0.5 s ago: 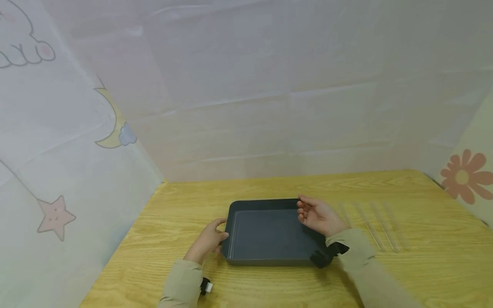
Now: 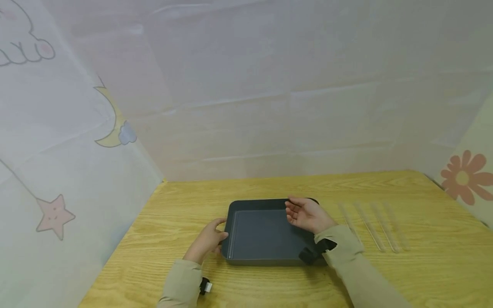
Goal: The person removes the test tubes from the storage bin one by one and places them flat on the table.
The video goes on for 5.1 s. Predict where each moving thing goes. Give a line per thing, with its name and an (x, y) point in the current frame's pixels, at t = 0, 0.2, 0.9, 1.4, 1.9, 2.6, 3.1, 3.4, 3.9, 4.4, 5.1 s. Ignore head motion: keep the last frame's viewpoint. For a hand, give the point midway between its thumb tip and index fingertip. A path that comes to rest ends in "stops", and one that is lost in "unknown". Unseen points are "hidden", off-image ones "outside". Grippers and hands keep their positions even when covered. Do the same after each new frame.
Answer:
clear test tube: (233, 234) (233, 234) (233, 234) (233, 234) (233, 234) (232, 234) (238, 229) (249, 226) (261, 226) (272, 225) (288, 225)
right hand: (294, 197) (289, 198) (264, 212) (253, 220) (246, 223) (236, 227) (240, 221) (250, 216) (262, 215) (273, 212) (287, 211)

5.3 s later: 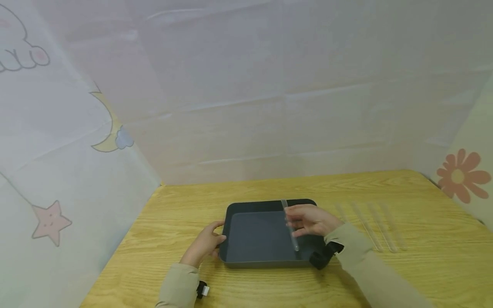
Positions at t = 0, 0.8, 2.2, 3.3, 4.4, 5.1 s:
clear test tube: (290, 226) (307, 224) (319, 225) (348, 228) (372, 231) (387, 233)
right hand: (289, 212) (305, 209) (318, 210) (348, 208) (377, 213) (390, 215)

